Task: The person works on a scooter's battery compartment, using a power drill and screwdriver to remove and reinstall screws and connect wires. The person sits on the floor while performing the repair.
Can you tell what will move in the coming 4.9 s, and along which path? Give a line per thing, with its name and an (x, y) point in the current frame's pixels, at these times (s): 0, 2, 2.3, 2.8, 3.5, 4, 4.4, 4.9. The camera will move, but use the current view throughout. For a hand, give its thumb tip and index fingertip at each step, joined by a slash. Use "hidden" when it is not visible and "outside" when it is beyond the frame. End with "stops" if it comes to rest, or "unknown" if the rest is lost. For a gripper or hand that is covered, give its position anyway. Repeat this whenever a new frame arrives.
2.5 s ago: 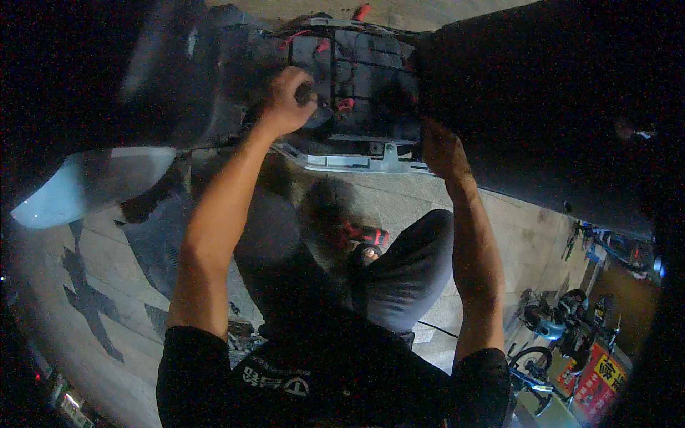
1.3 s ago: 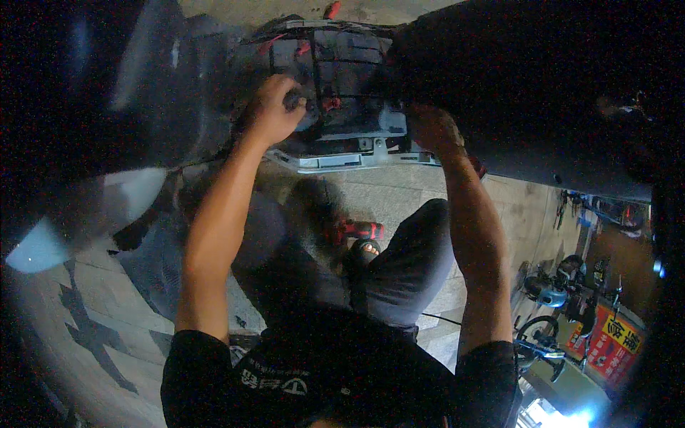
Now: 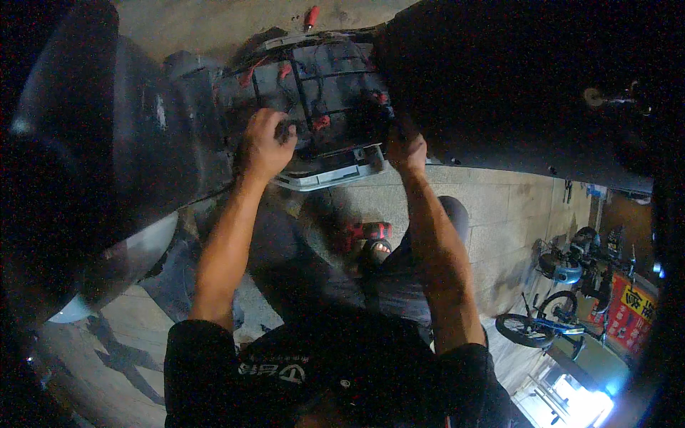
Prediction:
red-handled screwdriver: hidden hidden hidden (416, 153) (378, 177) hidden hidden hidden
left hand: (292, 128)/(286, 118) (293, 113)/(285, 110) (293, 114)/(284, 109) (293, 113)/(286, 108) (292, 120)/(284, 117) (294, 114)/(285, 107) (294, 115)/(286, 108) (287, 122)/(278, 115)
right hand: (391, 129)/(395, 117) (379, 106)/(389, 96) (384, 112)/(393, 104) (378, 94)/(391, 84) (393, 112)/(361, 126) (403, 81)/(388, 64) (401, 85)/(376, 69) (384, 92)/(376, 71)

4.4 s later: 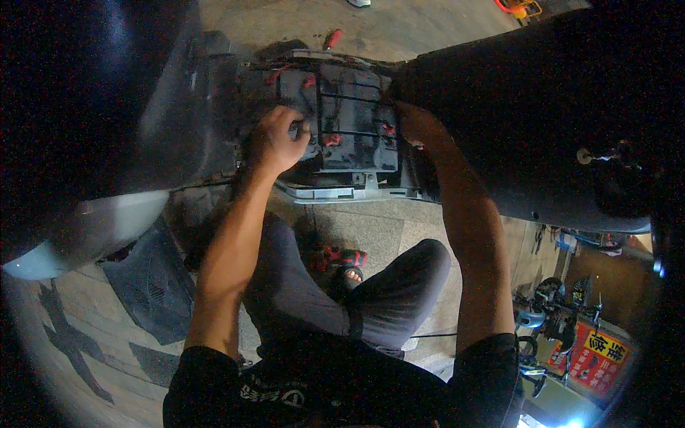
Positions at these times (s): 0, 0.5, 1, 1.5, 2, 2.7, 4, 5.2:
red-handled screwdriver: hidden hidden (387, 162) hidden hidden hidden hidden (404, 148)
left hand: (305, 126)/(299, 117) (296, 131)/(289, 123) (299, 127)/(292, 121) (306, 124)/(299, 118) (304, 125)/(297, 119) (299, 132)/(292, 124) (301, 124)/(292, 118) (318, 96)/(319, 75)
right hand: (407, 120)/(386, 101) (388, 124)/(384, 104) (379, 125)/(381, 110) (385, 125)/(387, 98) (391, 129)/(388, 98) (377, 121)/(386, 114) (386, 95)/(397, 95) (365, 96)/(361, 85)

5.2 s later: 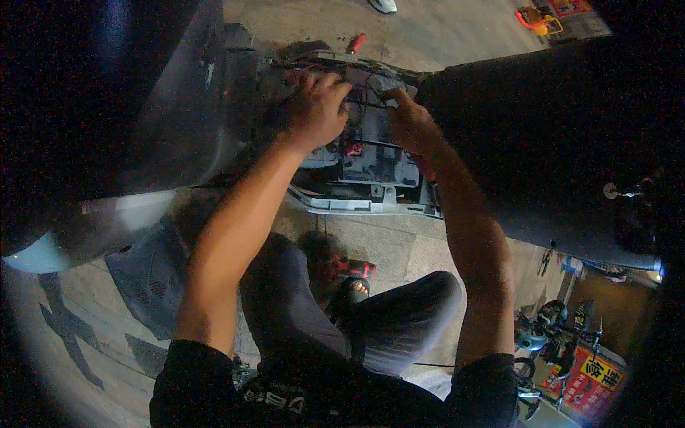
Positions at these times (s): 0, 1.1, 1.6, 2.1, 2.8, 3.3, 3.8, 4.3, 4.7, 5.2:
red-handled screwdriver: (424, 166) (380, 168) (388, 175) (409, 180) (424, 148) (433, 125) (426, 111) (418, 109) (412, 107) (421, 121)
left hand: (343, 106)/(346, 85) (347, 102)/(348, 85) (355, 99)/(355, 86) (362, 85)/(358, 65) (332, 93)/(332, 77) (330, 92)/(330, 78) (331, 93)/(332, 76) (334, 93)/(334, 80) (328, 93)/(327, 84) (336, 83)/(329, 78)
right hand: (389, 110)/(386, 98) (359, 122)/(353, 110) (383, 117)/(387, 96) (396, 110)/(395, 86) (369, 102)/(355, 91) (381, 101)/(356, 83) (365, 100)/(361, 93) (375, 105)/(356, 93) (352, 104)/(346, 100) (366, 104)/(355, 92)

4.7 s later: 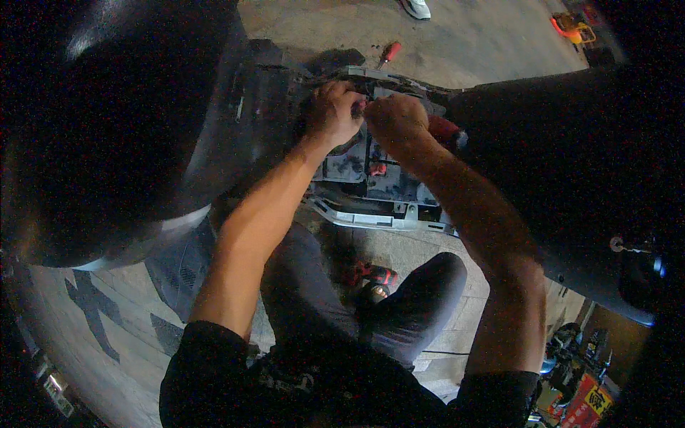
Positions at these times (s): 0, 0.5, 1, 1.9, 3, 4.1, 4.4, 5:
red-handled screwdriver: (441, 128) (449, 142) (456, 156) hidden hidden hidden (409, 107) (425, 131)
left hand: (361, 110)/(360, 101) (369, 101)/(363, 94) (364, 99)/(361, 90) (361, 106)/(358, 99) (340, 107)/(342, 97) (346, 104)/(345, 94) (341, 106)/(341, 97) (336, 103)/(333, 94)
right hand: (383, 123)/(378, 117) (398, 122)/(387, 110) (400, 119)/(388, 109) (377, 116)/(374, 102) (377, 115)/(361, 100) (377, 116)/(365, 103) (353, 114)/(350, 109) (368, 112)/(359, 104)

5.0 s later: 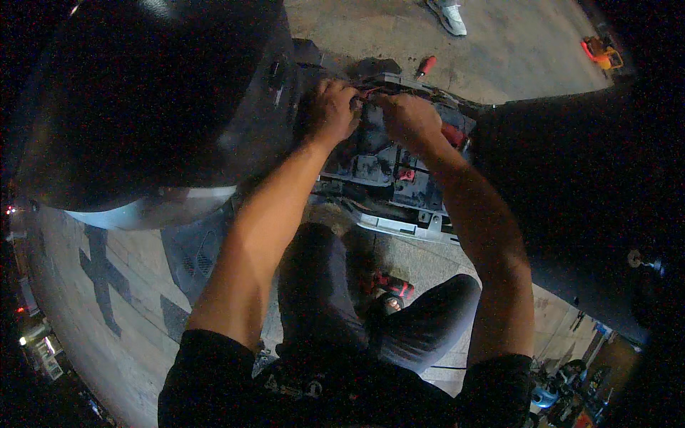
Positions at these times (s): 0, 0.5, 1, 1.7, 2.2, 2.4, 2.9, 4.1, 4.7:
red-handled screwdriver: (451, 135) hidden hidden (441, 111) (429, 96) hidden hidden (437, 127) (441, 172)
left hand: (357, 104)/(354, 94) (359, 104)/(355, 92) (353, 102)/(352, 94) (359, 103)/(350, 95) (360, 106)/(357, 98) (356, 104)/(353, 94) (350, 102)/(346, 95) (344, 104)/(342, 96) (344, 101)/(337, 91)
right hand: (391, 114)/(381, 105) (383, 105)/(373, 98) (380, 115)/(366, 101) (372, 103)/(379, 103) (367, 106)/(366, 104) (376, 110)/(368, 102) (374, 113)/(361, 102) (373, 110)/(362, 97) (447, 196)/(442, 171)

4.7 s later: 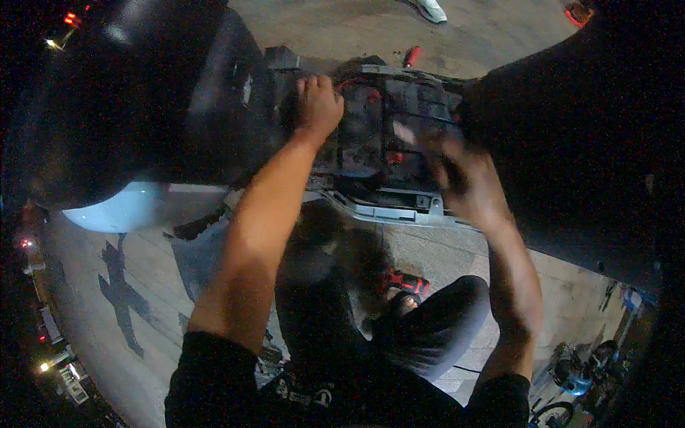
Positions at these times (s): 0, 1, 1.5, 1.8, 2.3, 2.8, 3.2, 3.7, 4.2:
red and black cordless drill: (401, 282) (387, 272) (427, 278) (495, 308) (528, 281) (468, 194) (461, 189) (473, 171) (421, 143)
red-handled screwdriver: (426, 143) (457, 292) stops
left hand: (339, 94)/(331, 85) (339, 104)/(338, 85) (406, 161)/(406, 150) (389, 151)/(392, 136) (373, 168)/(374, 148) (380, 169)/(378, 146) stops
right hand: (440, 172)/(430, 145) (411, 283)/(415, 271) (430, 297)/(430, 283) (485, 329)/(484, 314) (514, 292)/(521, 250) (472, 210)/(469, 170) (468, 211)/(467, 167) (483, 199)/(477, 161) (480, 138)/(441, 107)

